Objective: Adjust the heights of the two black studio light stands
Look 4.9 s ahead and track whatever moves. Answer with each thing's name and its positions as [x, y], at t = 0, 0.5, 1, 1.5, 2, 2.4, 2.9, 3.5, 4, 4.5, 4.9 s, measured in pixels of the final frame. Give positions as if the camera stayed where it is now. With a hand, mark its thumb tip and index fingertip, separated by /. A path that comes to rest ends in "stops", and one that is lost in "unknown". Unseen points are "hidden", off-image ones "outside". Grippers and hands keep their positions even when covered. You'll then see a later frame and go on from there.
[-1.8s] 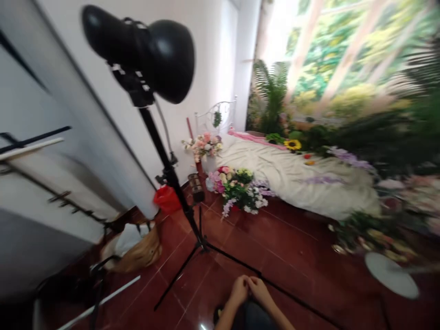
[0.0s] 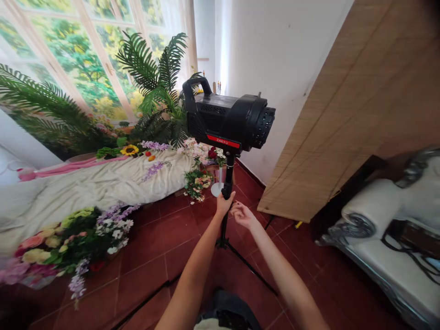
black stand with ZHEYU studio light: [231, 159] [231, 159] [231, 159] [231, 160] [231, 156] [234, 138] [237, 110] [235, 115] stops
right hand: [235, 202]/[237, 208] [232, 211]/[237, 213] [239, 199]/[238, 205] [219, 195]/[227, 186] [221, 195]/[223, 190] [219, 183]/[224, 179] [221, 174]/[224, 166] [230, 182]/[235, 171] [239, 203]/[240, 202] [235, 209]/[237, 210] [237, 203]/[240, 214]

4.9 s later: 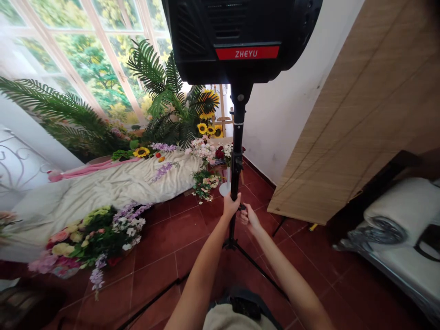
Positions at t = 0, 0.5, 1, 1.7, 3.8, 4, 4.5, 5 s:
left hand: [241, 194]/[238, 198] [241, 194]/[238, 197] [242, 195]/[239, 197] [241, 197]/[238, 196] outside outside outside outside
right hand: [244, 204]/[247, 215] [245, 205]/[245, 214] [243, 205]/[243, 212] [245, 202]/[247, 214] outside outside outside outside

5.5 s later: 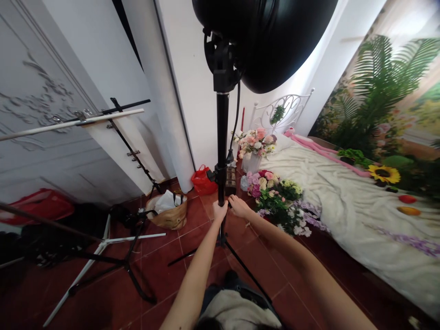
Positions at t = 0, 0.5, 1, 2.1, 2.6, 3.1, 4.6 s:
black stand with dome lamp: [223, 105] [223, 108] [223, 108] [224, 152] [222, 166] stops
right hand: [231, 206]/[228, 202] [236, 216]/[233, 206] [210, 174]/[219, 166] [214, 192]/[220, 184] [216, 200]/[220, 192] [221, 209]/[227, 196] [231, 208]/[229, 201]

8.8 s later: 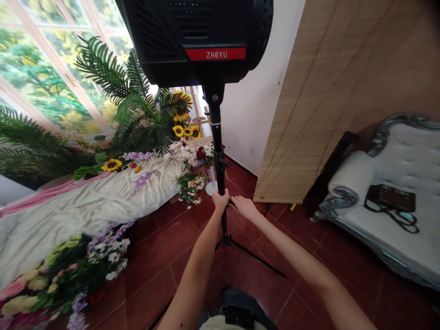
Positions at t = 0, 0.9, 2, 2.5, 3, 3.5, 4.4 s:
black stand with ZHEYU studio light: [215, 114] [216, 115] [223, 158] stops
left hand: [227, 190]/[228, 195] [228, 191]/[228, 195] [229, 199]/[226, 193] [230, 199]/[227, 194] [230, 196]/[228, 194] stops
right hand: [231, 206]/[232, 203] [217, 176]/[226, 160] [213, 186]/[217, 183] [213, 188]/[217, 184] [222, 198]/[228, 187] [235, 203]/[236, 198] [232, 201]/[238, 208]

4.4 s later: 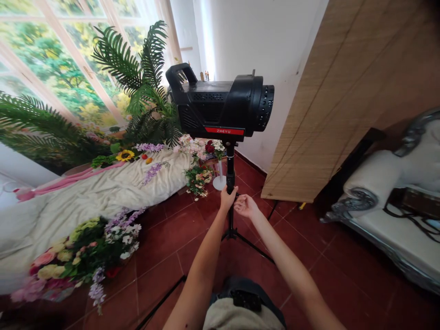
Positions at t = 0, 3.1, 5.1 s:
left hand: [237, 187]/[235, 189] outside outside
right hand: [240, 194]/[246, 200] outside outside

